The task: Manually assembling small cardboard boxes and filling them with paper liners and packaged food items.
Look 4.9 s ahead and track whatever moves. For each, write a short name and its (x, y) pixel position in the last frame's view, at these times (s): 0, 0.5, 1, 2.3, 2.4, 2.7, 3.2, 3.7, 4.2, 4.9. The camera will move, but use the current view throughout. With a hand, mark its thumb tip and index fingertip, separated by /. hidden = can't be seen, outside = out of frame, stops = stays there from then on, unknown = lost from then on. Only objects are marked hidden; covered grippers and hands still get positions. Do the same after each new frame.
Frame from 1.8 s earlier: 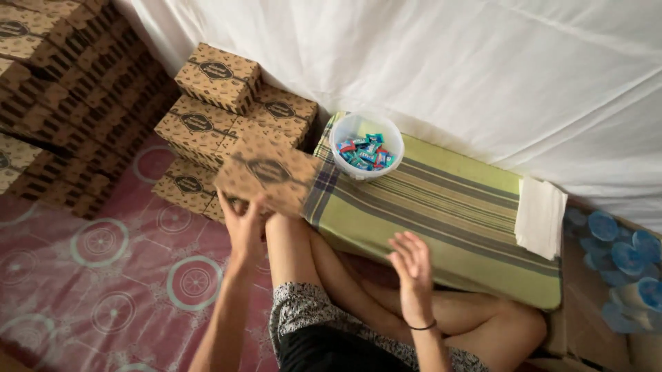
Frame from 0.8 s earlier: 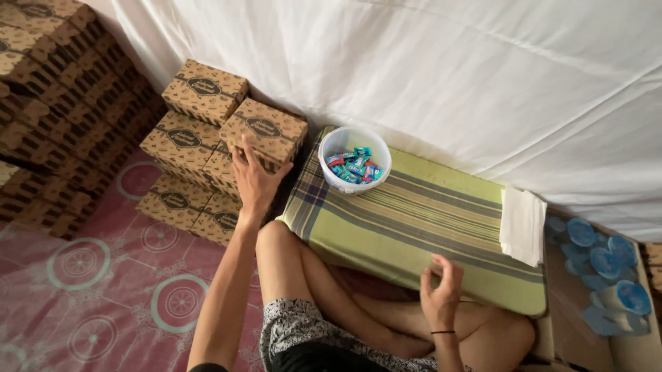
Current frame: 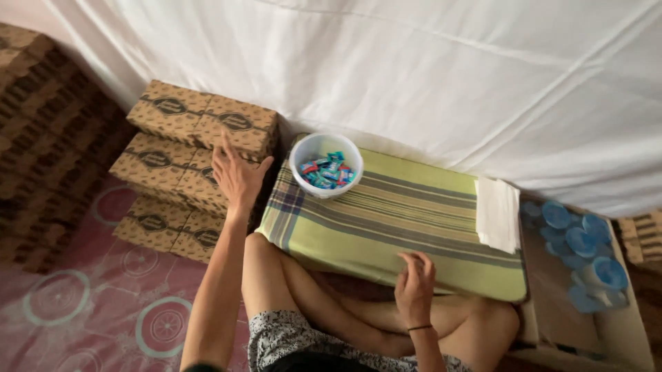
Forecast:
brown printed cardboard box: hidden outside outside outside outside outside (449, 257) (427, 256) stops
left hand: (270, 159)/(222, 132) (390, 267)/(396, 251) (402, 268)/(412, 246) (390, 274)/(402, 252) (408, 274)/(421, 252) (422, 273)/(426, 244) (427, 315)/(399, 246) (381, 292)/(389, 225) (377, 282)/(393, 221) (398, 300)/(394, 288)
right hand: (406, 272)/(399, 256) (406, 280)/(406, 260) (532, 279)/(540, 269) outside outside (628, 309)/outside (419, 307)/(434, 286) (435, 290)/(469, 270) (436, 289)/(466, 271) (454, 292)/(479, 284)

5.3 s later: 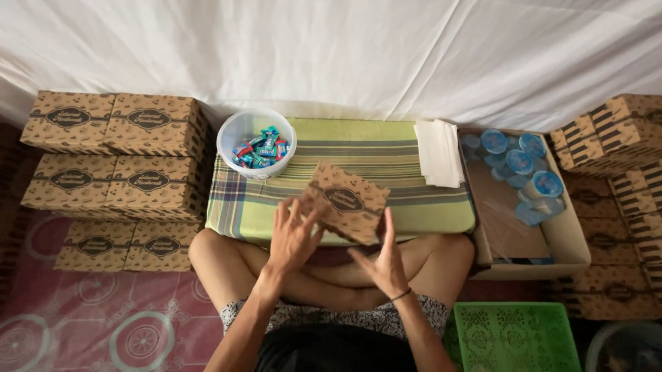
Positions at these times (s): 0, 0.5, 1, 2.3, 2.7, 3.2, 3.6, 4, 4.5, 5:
brown printed cardboard box: (346, 204) (340, 208) (344, 207) (344, 206) (348, 210) (346, 211) (345, 211) (343, 188) (343, 182) (343, 182)
white paper liner: (440, 154) (440, 154) (440, 154) (440, 154) (440, 154) (440, 154) (440, 154) (440, 154) (439, 146) (445, 141)
left hand: (323, 227)/(324, 209) (312, 174)/(306, 157) (318, 189)/(305, 159) (336, 192)/(348, 193) (333, 194)/(347, 196) (312, 212)/(318, 197) (335, 253)/(319, 213) (327, 233)/(316, 189) stops
right hand: (347, 250)/(386, 209) (365, 244)/(386, 209) (373, 257)/(381, 224) (365, 195)/(352, 187) (368, 195)/(355, 189) (383, 209)/(382, 190) (389, 224)/(391, 214) (402, 184)/(402, 179) (422, 164)/(429, 161) (442, 160)/(447, 156)

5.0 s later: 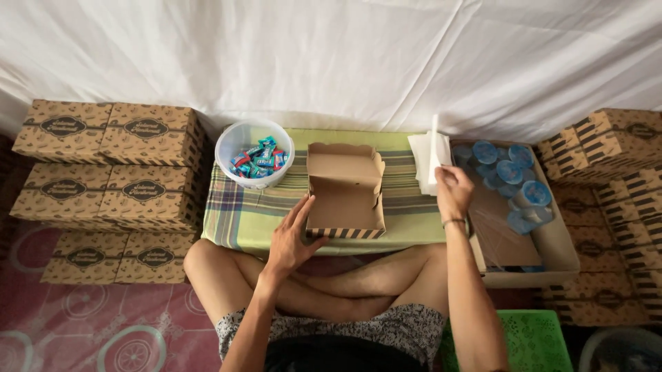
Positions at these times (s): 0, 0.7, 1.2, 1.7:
white paper liner: (439, 153) (350, 234) (329, 236) (341, 230)
left hand: (327, 242)/(314, 195) (345, 244)/(354, 231) (351, 254)/(343, 249) (341, 243)/(324, 226)
right hand: (437, 171)/(442, 167) (379, 255)/(375, 246) (338, 274)/(351, 242) (381, 227)/(381, 220)

